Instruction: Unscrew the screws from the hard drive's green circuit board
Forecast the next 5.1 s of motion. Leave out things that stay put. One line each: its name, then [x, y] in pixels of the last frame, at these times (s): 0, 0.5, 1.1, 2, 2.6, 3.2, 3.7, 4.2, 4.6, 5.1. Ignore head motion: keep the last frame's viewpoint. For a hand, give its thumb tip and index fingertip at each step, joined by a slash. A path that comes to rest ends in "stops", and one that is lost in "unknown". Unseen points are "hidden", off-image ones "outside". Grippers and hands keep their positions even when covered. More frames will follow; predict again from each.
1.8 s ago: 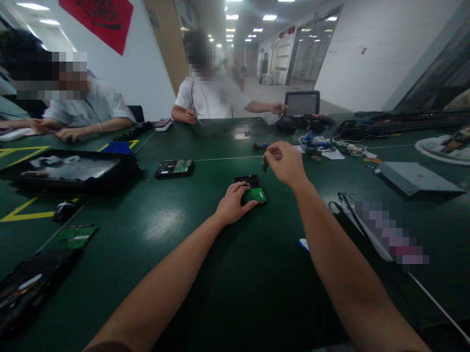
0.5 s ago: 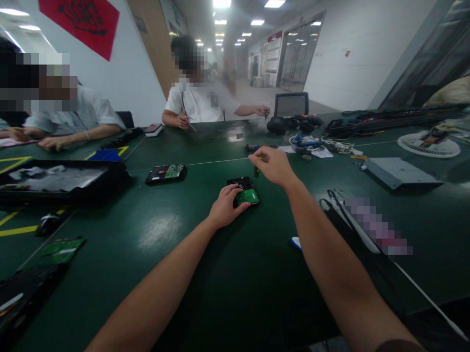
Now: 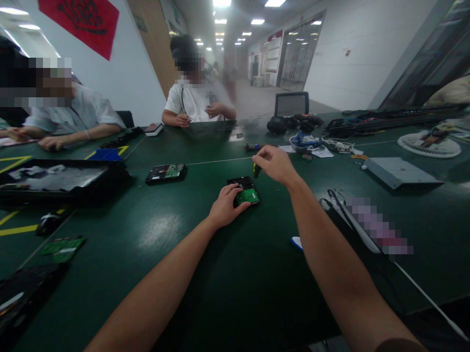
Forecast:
right hand: [252, 156]/[257, 161] [249, 156]/[253, 162] [249, 155]/[253, 164] [251, 154]/[255, 159] [247, 157]/[255, 164] [247, 158]/[251, 165] [246, 156]/[246, 165] [250, 152]/[249, 161] [248, 158]/[253, 162] [250, 154]/[249, 161]

